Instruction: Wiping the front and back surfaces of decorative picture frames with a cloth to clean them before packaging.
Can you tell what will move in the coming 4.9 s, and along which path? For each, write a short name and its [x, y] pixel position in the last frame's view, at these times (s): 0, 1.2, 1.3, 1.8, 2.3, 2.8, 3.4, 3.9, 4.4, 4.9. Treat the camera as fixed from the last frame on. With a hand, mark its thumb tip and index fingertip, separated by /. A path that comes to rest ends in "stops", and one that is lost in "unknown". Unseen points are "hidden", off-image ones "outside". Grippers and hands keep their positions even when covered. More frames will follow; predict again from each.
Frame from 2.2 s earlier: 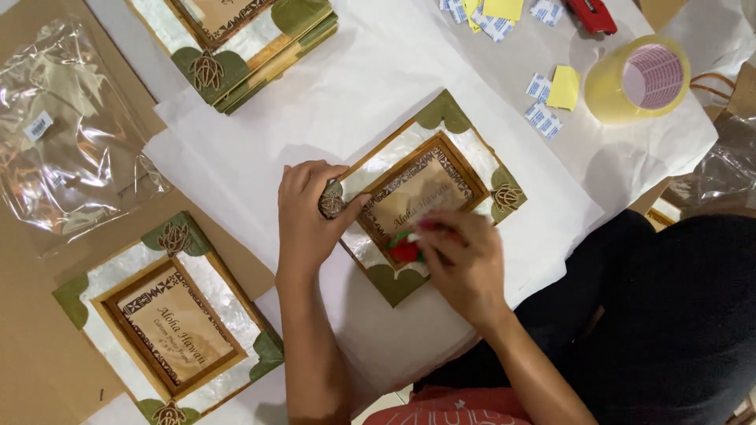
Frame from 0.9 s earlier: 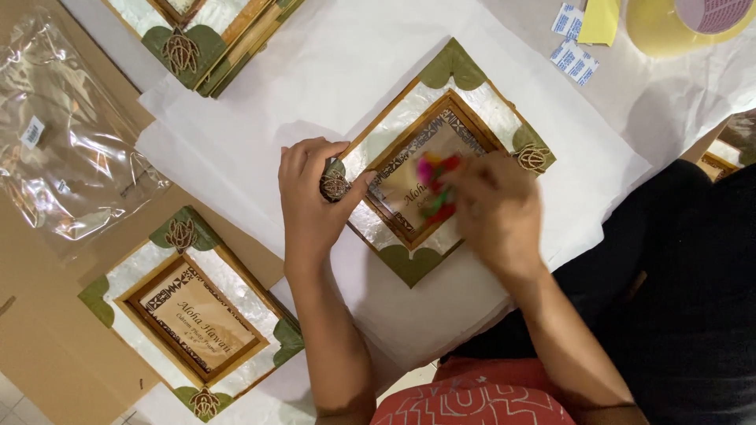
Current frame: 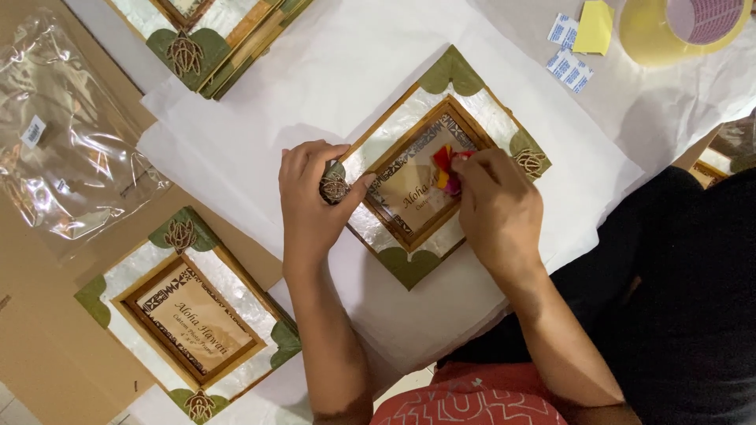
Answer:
red multicolored cloth: [450, 170] [414, 175] [399, 188] [414, 155] [409, 158] [396, 172] [428, 133] [458, 164] [448, 143] [454, 157]
left hand: [375, 175]/[351, 149] [361, 169]/[348, 149] [361, 169]/[348, 149] [363, 170]/[348, 149] [362, 169]/[348, 150] [362, 169]/[349, 149] [357, 166]/[347, 147] stops
right hand: [467, 169]/[455, 170] [428, 177]/[420, 175] [402, 195]/[396, 188] [427, 153]/[418, 148] [422, 150]/[409, 151] [409, 161]/[396, 163] [445, 129]/[432, 129] [471, 165]/[463, 158] [454, 148]/[453, 142] [464, 164]/[456, 161]

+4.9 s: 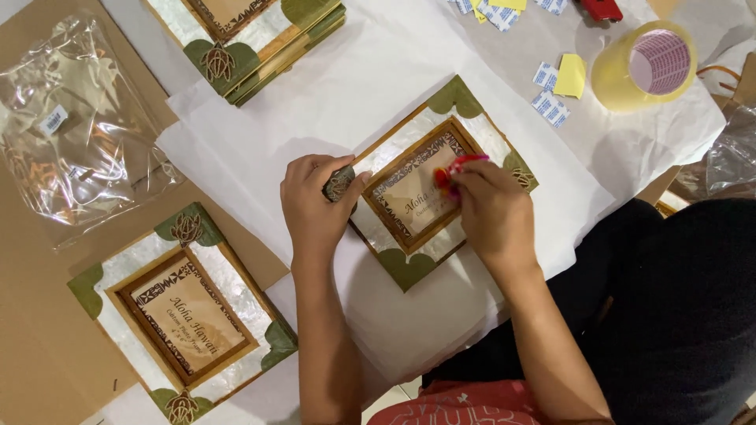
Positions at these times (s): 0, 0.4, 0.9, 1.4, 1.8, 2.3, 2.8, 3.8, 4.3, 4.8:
red multicolored cloth: [454, 176] [400, 212] [436, 195] [402, 214] [419, 194] [395, 182] [378, 184] [424, 131] [397, 143] [450, 111]
left hand: [367, 174]/[353, 160] [369, 170]/[353, 157] [368, 171]/[353, 155] [368, 169]/[354, 155] [354, 168]/[341, 161] [349, 168]/[340, 166] stops
right hand: [462, 183]/[455, 179] [408, 217]/[399, 217] [445, 204]/[435, 200] [417, 217]/[404, 219] [433, 200]/[421, 198] [406, 185]/[392, 184] [379, 192]/[374, 188] [430, 163]/[420, 123] [372, 188]/[376, 142] [430, 148]/[442, 109]

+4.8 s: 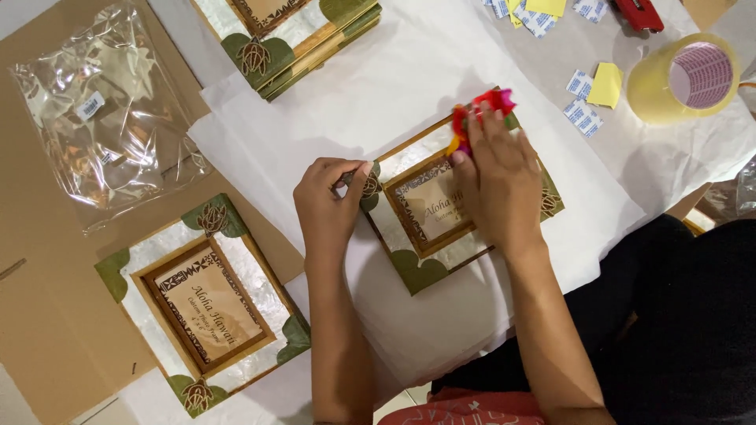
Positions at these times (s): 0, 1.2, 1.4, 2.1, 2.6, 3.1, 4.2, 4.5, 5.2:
red multicolored cloth: [480, 117] [383, 164] [382, 169] [402, 237] [437, 256] [467, 230] [533, 191] [528, 192] [495, 207]
left hand: [369, 166]/[367, 165] [349, 153]/[358, 182] [344, 154]/[356, 188] [368, 163]/[365, 165] stops
right hand: [456, 153]/[471, 114] [365, 219]/[366, 180] [352, 212]/[354, 177] [386, 289]/[382, 253] [442, 293]/[425, 284] [443, 286]/[450, 230] [513, 223]/[526, 188] [503, 226]/[520, 191] [461, 243]/[485, 202]

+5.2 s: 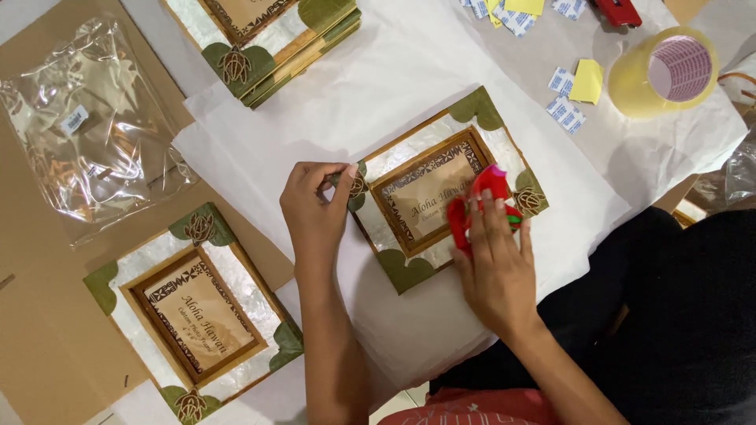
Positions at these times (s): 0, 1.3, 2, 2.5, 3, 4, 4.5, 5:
white picture frame with green corners and tan back: [439, 190] [436, 193] [433, 194] [438, 190] [435, 194] [433, 194] [439, 207] [563, 139]
red multicolored cloth: [482, 207] [375, 232] [354, 175] [408, 143] [456, 123] [494, 175] [515, 191] [624, 227]
left hand: [354, 169]/[348, 170] [340, 163]/[345, 177] [313, 157]/[338, 161] [365, 174]/[350, 165] [368, 180]/[350, 167] [368, 183]/[348, 170] [364, 177]/[347, 168] [301, 159]/[331, 140]
right hand: [449, 244]/[471, 201] [358, 283]/[363, 232] [327, 232]/[334, 203] [406, 165]/[423, 159] [455, 144]/[470, 148] [507, 192]/[521, 158] [518, 190]/[517, 173] [633, 237]/[697, 203]

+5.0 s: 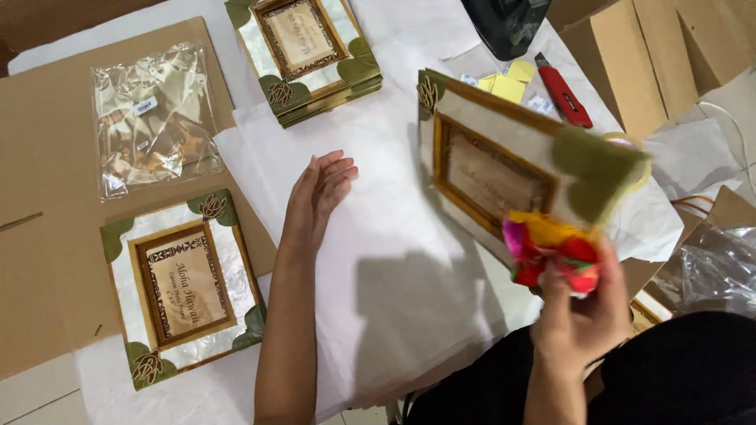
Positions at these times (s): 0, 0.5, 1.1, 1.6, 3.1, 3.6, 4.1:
white picture frame with green corners and tan back: [510, 177] [368, 240] [374, 234] [373, 238] [375, 237] [375, 235] [390, 230]
red multicolored cloth: [550, 251] [353, 338] [366, 290] [417, 244] [409, 198] [423, 186] [391, 194]
left hand: [313, 158]/[340, 155] [306, 161]/[346, 159] [336, 175]/[340, 156] [334, 179]/[336, 159] [336, 178]/[337, 159] [336, 175]/[336, 157] [339, 172]/[341, 156]
right hand: [557, 260]/[601, 237] [366, 343]/[352, 323] [361, 311]/[362, 270] [417, 266]/[434, 225] [390, 222]/[396, 184] [420, 197]/[421, 171] [377, 213]/[385, 174]

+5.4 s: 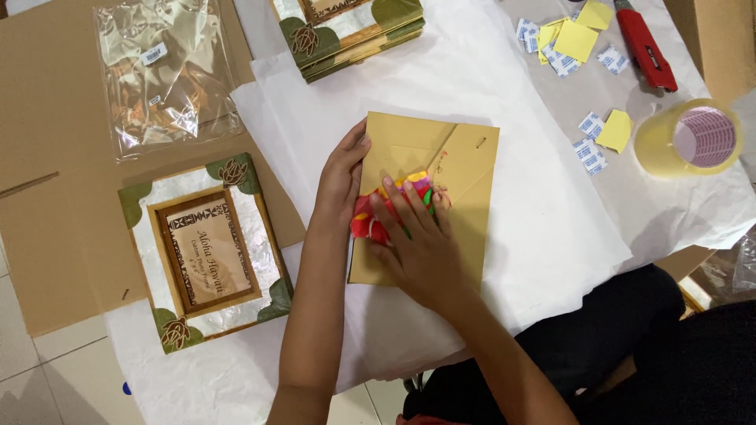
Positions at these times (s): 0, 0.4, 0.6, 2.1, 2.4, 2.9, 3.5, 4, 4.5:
red multicolored cloth: [390, 208] [377, 232] [372, 207] [396, 134] [392, 153] [404, 142] [407, 153] [417, 132] [410, 168]
left hand: [370, 141]/[371, 119] [355, 133]/[371, 116] [341, 127]/[373, 119] [336, 124]/[368, 119] [337, 124]/[365, 120] [338, 124]/[362, 120] [340, 126]/[362, 120] stops
right hand: [367, 246]/[370, 197] [357, 269]/[358, 223] [348, 237]/[357, 188] [355, 169]/[368, 120] [350, 197]/[367, 144] [362, 184]/[377, 133] [366, 199]/[378, 145] [378, 173]/[391, 123] [377, 215]/[384, 167]

